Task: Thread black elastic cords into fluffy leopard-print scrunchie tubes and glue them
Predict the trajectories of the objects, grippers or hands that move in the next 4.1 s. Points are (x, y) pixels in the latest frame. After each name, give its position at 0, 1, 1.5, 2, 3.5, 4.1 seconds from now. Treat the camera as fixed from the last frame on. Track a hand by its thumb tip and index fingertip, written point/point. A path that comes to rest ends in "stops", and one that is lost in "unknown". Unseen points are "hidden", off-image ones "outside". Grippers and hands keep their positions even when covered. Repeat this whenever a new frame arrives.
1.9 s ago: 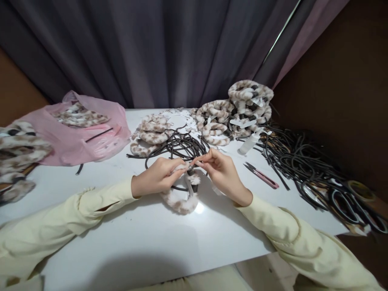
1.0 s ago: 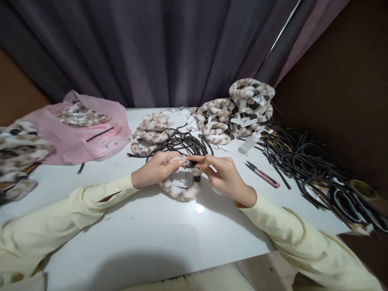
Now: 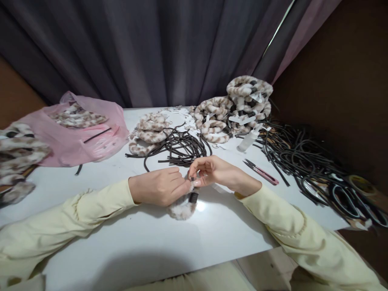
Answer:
fluffy leopard-print scrunchie: (184, 199) (177, 181) (174, 181) (164, 165) (179, 170) (178, 174)
left hand: (185, 188)/(185, 190) (194, 171)/(188, 182) (192, 171)/(187, 183) (185, 176)/(185, 178) (184, 178)/(180, 183) (193, 176)/(188, 175)
right hand: (193, 187)/(191, 178) (196, 175)/(187, 175) (193, 174)/(185, 165) (194, 175)/(182, 167) (199, 176)/(194, 178) (198, 176)/(188, 176)

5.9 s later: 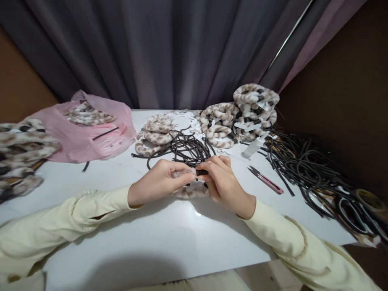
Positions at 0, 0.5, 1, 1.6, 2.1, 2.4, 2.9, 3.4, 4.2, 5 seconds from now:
fluffy leopard-print scrunchie: (190, 185) (184, 190) (181, 189) (180, 192) (180, 191) (182, 189) (188, 180) (189, 180) (187, 173) (177, 192)
left hand: (197, 175)/(193, 183) (197, 176)/(186, 186) (194, 169)/(179, 177) (194, 169)/(176, 178) (195, 170)/(179, 178) (194, 171)/(188, 179) (189, 181)/(191, 185) (189, 183)/(191, 187) (196, 181)/(197, 173) (195, 183)/(196, 183)
right hand: (204, 173)/(197, 172) (199, 176)/(194, 177) (195, 180)/(193, 170) (193, 178)/(195, 175) (202, 177)/(197, 182) (203, 180)/(197, 183) (204, 180)/(196, 185) (204, 177)/(194, 176) (206, 172)/(194, 170) (197, 182)/(188, 177)

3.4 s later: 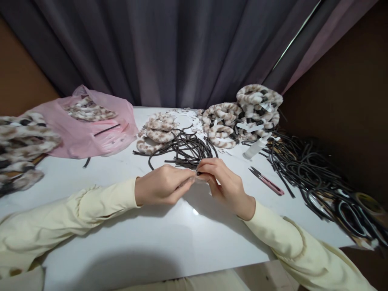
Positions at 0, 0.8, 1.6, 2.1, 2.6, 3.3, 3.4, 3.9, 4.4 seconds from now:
fluffy leopard-print scrunchie: (191, 179) (189, 172) (178, 190) (173, 184) (178, 180) (188, 160) (186, 162) (185, 162) (182, 163)
clear glue bottle: (255, 148) (255, 148) (255, 148) (255, 148) (255, 148) (255, 148) (255, 148) (257, 149) (249, 182)
left hand: (191, 181)/(193, 186) (198, 180)/(199, 173) (197, 182)/(197, 182) (196, 183)/(192, 188) (196, 171)/(194, 179) (198, 158)/(192, 179) (196, 162)/(191, 178) (200, 167)/(196, 180) (199, 168)/(195, 179)
right hand: (206, 176)/(196, 174) (208, 172)/(196, 169) (199, 181)/(190, 176) (199, 186)/(187, 181) (197, 185)/(207, 193) (180, 177)/(184, 193) (187, 180)/(185, 184) (249, 156)/(255, 152) (250, 189)/(248, 179)

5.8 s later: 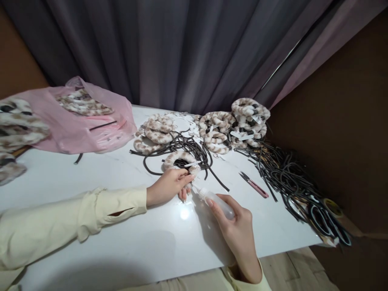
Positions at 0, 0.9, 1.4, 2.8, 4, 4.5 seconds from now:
clear glue bottle: (217, 205) (217, 205) (217, 206) (230, 199) (225, 197) (226, 197)
right hand: (210, 198)/(210, 202) (211, 198)/(210, 203) (211, 199)/(211, 204) (222, 193)/(226, 198) (216, 193)/(220, 196) (218, 193)/(222, 197)

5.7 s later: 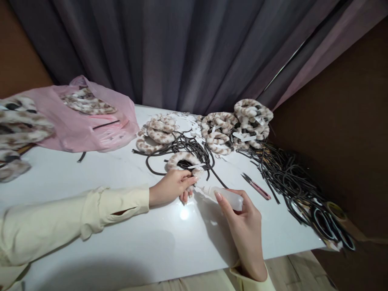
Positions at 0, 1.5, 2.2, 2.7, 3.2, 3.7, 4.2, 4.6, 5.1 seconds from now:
clear glue bottle: (227, 199) (285, 172) (245, 154) stops
pink thread snips: (257, 187) (257, 187) (257, 187) (244, 180) (213, 183) (205, 175) (204, 175) (205, 176) (199, 171)
left hand: (199, 178)/(191, 188) (199, 176)/(193, 186) (199, 175)/(192, 185) (193, 168)/(196, 178) (188, 160)/(193, 168) (189, 160)/(193, 168) (192, 160)/(194, 169) stops
right hand: (218, 194)/(221, 196) (284, 175)/(270, 167) (250, 173)/(254, 170) (242, 171)/(239, 178) (205, 179)/(208, 186) (198, 175)/(202, 184) (198, 175)/(200, 183) (199, 177)/(200, 183) (199, 180)/(197, 174)

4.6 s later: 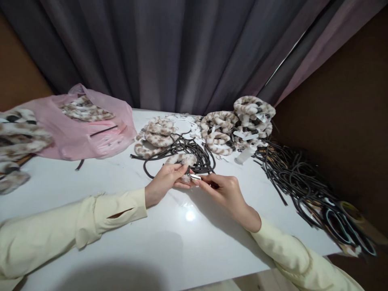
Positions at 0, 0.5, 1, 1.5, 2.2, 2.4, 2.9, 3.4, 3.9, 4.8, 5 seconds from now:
pink thread snips: (203, 180) (197, 176) (199, 179) (199, 176) (198, 174) (197, 174) (199, 177) (199, 177) (202, 177) (199, 177) (199, 178)
left hand: (193, 164)/(194, 173) (191, 164)/(192, 174) (188, 161)/(194, 171) stops
right hand: (198, 181)/(200, 186) (199, 184)/(196, 178) (193, 175)/(196, 184) (196, 176)/(199, 183) (194, 173)/(198, 185) (195, 173)/(199, 187) (195, 176)/(199, 188) (193, 176)/(199, 188) (198, 177)/(201, 187) (196, 177)/(197, 186) (195, 178)/(196, 183)

